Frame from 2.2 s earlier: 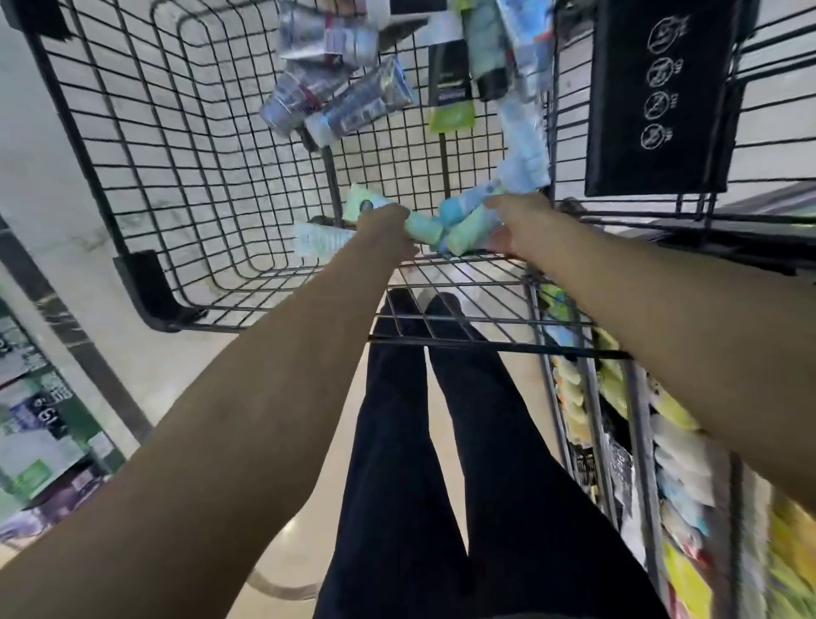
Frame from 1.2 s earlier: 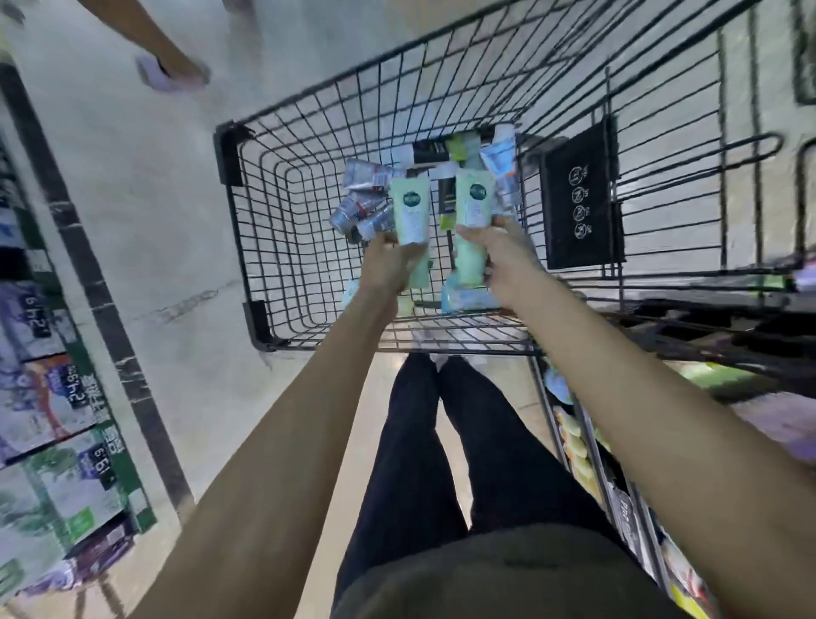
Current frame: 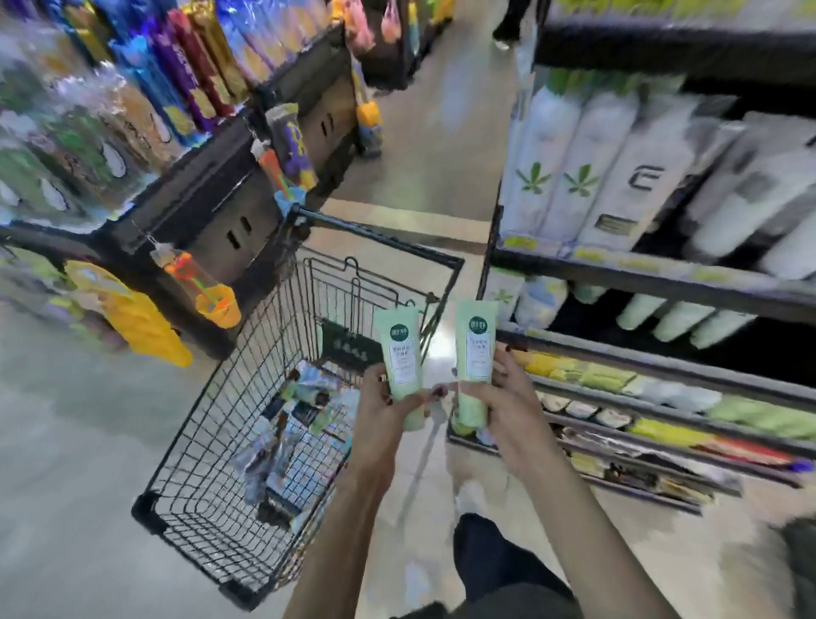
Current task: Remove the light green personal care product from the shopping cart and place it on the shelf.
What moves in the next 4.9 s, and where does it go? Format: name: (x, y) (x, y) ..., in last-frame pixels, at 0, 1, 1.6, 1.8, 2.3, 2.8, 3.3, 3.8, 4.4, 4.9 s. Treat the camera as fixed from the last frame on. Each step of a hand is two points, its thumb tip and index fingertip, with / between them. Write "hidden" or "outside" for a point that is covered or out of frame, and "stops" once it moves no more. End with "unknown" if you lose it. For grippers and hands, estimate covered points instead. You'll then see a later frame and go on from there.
light green tube: (402, 361) (769, 473) (673, 365) (663, 338) (661, 314) (661, 317) stops
light green tube: (476, 357) outside (751, 400) (738, 381) (726, 366) (745, 359) (737, 345) (722, 332) (705, 328) (706, 328)
left hand: (429, 399)/(405, 372) (755, 511)/(717, 462) (669, 393)/(644, 369) (659, 364)/(637, 343) (656, 326)/(636, 309) (651, 343)/(631, 327) (655, 348)/(630, 326) (610, 357)/(600, 344) (604, 354)/(596, 342) (602, 353)/(596, 340)
right hand: (454, 391)/(471, 353) (786, 518)/(802, 485) (705, 417)/(717, 399) (692, 396)/(708, 379) (686, 382)/(698, 369) (698, 372)/(719, 356) (694, 348)/(724, 333) (684, 333)/(716, 325) (669, 340)/(698, 333) (670, 341)/(699, 334)

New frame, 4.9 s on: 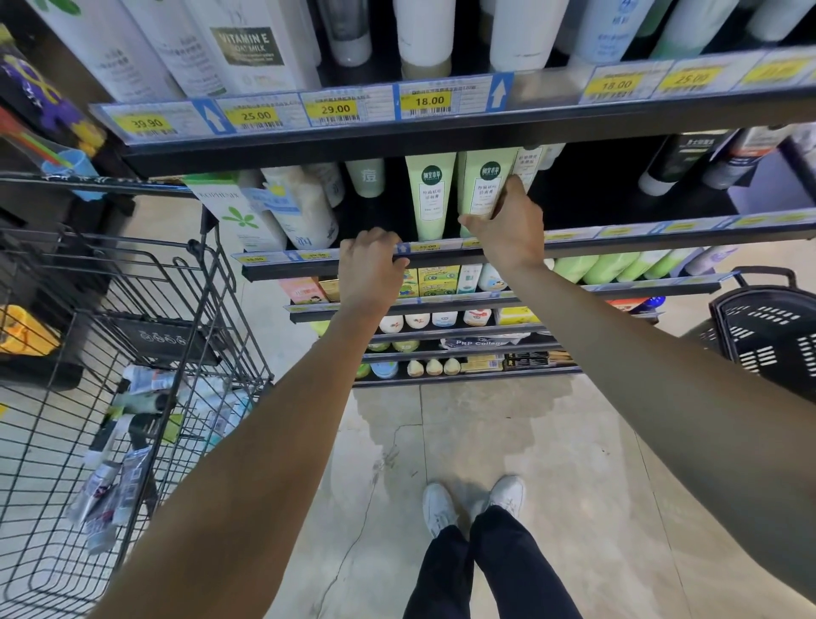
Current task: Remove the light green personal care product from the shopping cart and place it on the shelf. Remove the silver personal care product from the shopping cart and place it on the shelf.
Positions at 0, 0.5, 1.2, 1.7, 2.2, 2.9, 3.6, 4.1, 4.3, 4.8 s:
silver Nivea Men tube: (92, 494) (92, 494) (92, 494) (92, 494) (92, 494) (92, 494) (92, 494) (87, 516) (60, 532) outside
shiny silver MEN face wash tube: (131, 485) (131, 485) (131, 485) (131, 485) (131, 485) (131, 485) (123, 502) (125, 497) (120, 489) outside
left hand: (402, 255)/(394, 241) (396, 270)/(391, 236) (273, 512)/(239, 477) outside outside (22, 561)/(13, 559) (108, 539)/(83, 530) (93, 527)/(84, 526) (71, 539)/(74, 534) outside
right hand: (462, 216)/(493, 197) (481, 240)/(509, 205) (347, 457)/(324, 402) outside/(92, 574) outside (8, 494)/(9, 482) (144, 468)/(116, 485) (134, 483)/(135, 482) (123, 477)/(124, 479) outside

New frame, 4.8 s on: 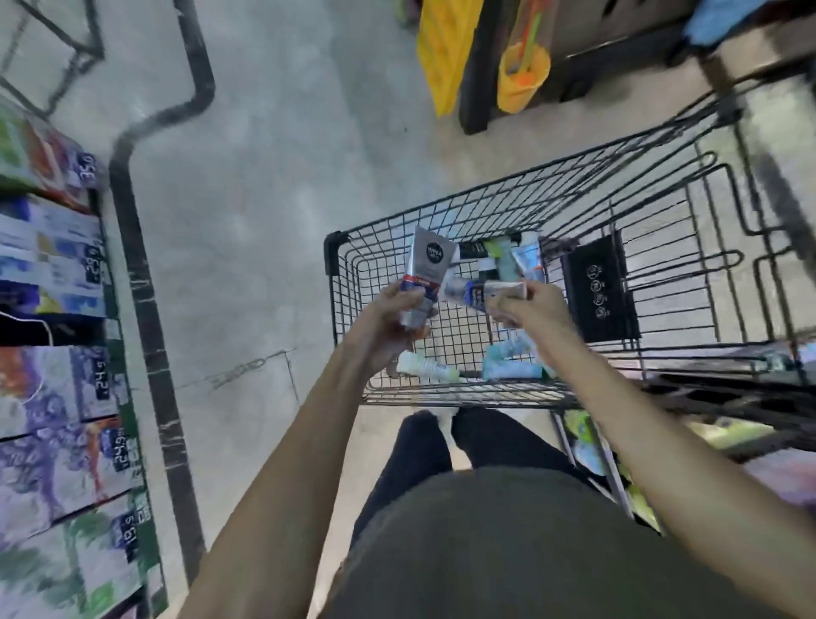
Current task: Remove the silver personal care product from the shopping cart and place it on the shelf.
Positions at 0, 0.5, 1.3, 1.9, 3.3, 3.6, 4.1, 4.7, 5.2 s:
silver Nivea Men tube: (425, 274) (480, 300) outside outside outside outside outside outside outside
shiny silver MEN face wash tube: (485, 294) (569, 350) outside outside outside outside outside outside outside
left hand: (425, 302)/(426, 284) (464, 329)/(483, 319) outside outside outside outside outside outside outside
right hand: (491, 307)/(495, 294) (579, 360)/(585, 348) outside outside outside outside outside outside outside

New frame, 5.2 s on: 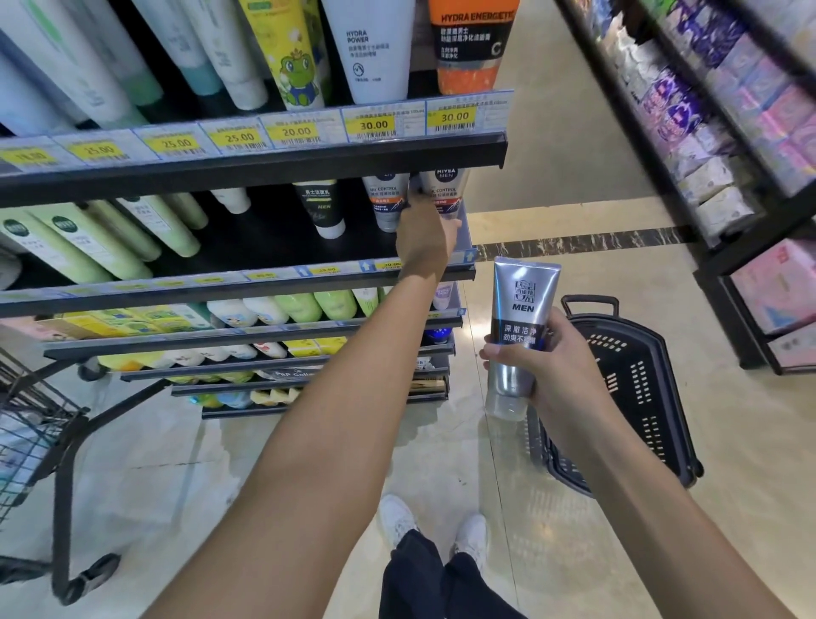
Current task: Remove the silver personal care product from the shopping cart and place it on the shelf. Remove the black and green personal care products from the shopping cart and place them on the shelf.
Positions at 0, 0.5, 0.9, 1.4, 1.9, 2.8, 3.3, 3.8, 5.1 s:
shiny silver MEN face wash tube: (518, 336) (477, 307) (221, 306) outside outside outside outside outside outside
left hand: (459, 221)/(423, 202) (380, 273)/(356, 264) (88, 330)/(69, 300) outside outside outside outside outside outside
right hand: (486, 357)/(504, 312) (432, 338)/(458, 274) (212, 346)/(245, 261) outside outside outside outside outside outside

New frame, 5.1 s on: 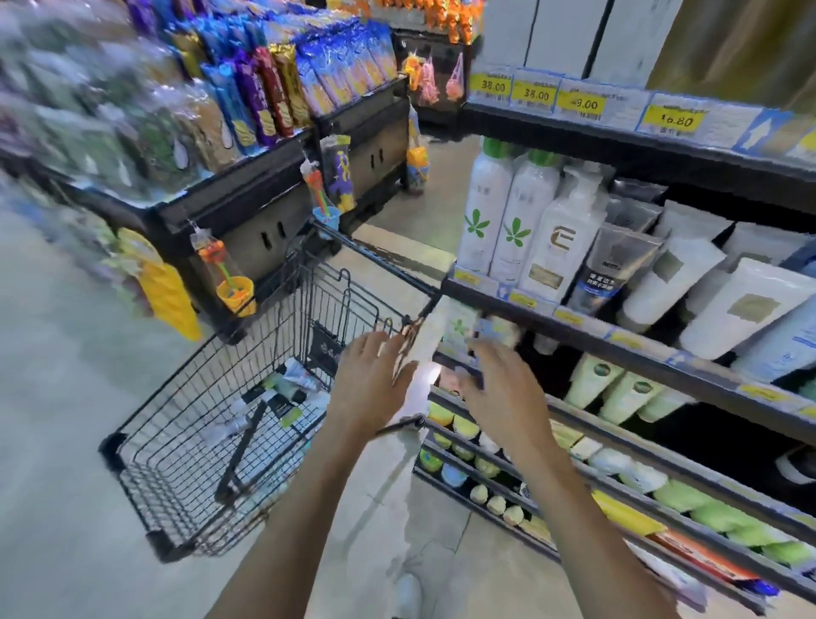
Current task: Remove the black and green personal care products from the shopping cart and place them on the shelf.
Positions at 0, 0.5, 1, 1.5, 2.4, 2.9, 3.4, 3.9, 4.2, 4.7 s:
black and green tube: (255, 392) (255, 392) (255, 392) (255, 392) (253, 390) (256, 392) (265, 392) (253, 371) (220, 339) (213, 316)
black and green tube: (281, 407) (281, 407) (281, 407) (281, 407) (278, 405) (282, 414) (289, 403) (280, 373) (261, 338) (266, 310)
left hand: (411, 360)/(399, 340) (245, 469)/(230, 465) (202, 450)/(193, 446) (217, 409)/(208, 410) (239, 393)/(234, 409) (245, 396)/(234, 408) (262, 400)/(253, 410) (244, 380)/(240, 388) (221, 348)/(226, 349) (214, 338)/(220, 319)
right hand: (463, 368)/(471, 341) (309, 429)/(315, 401) (239, 419)/(253, 402) (246, 384)/(256, 380) (275, 410)/(281, 406) (274, 420)/(290, 411) (287, 401)/(290, 398) (272, 360)/(280, 364) (243, 322)/(251, 323) (240, 313)/(250, 294)

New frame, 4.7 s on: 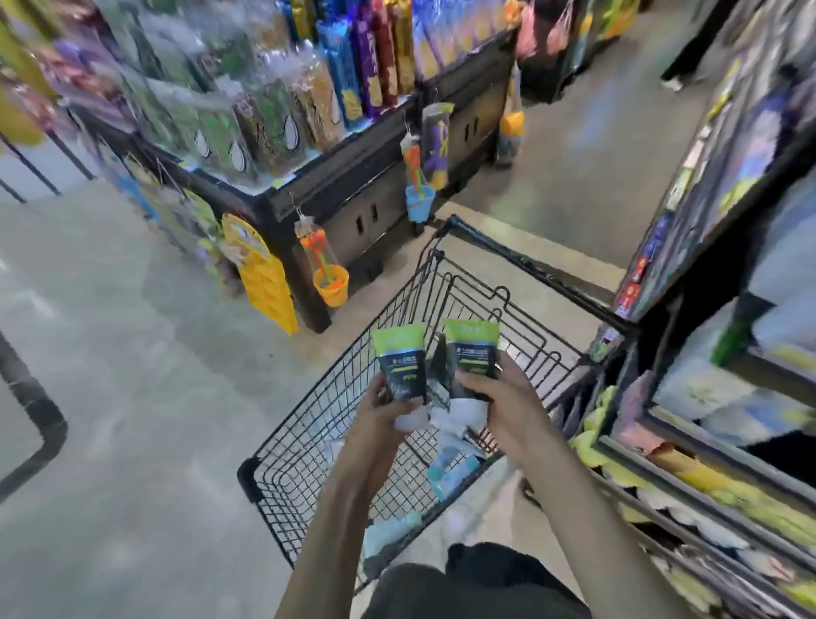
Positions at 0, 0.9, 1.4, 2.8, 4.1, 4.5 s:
black and green tube: (403, 371) outside outside outside outside outside
black and green tube: (471, 369) outside outside outside outside outside
left hand: (422, 411)/(413, 377) outside outside outside outside outside
right hand: (455, 383)/(462, 354) outside outside outside outside outside

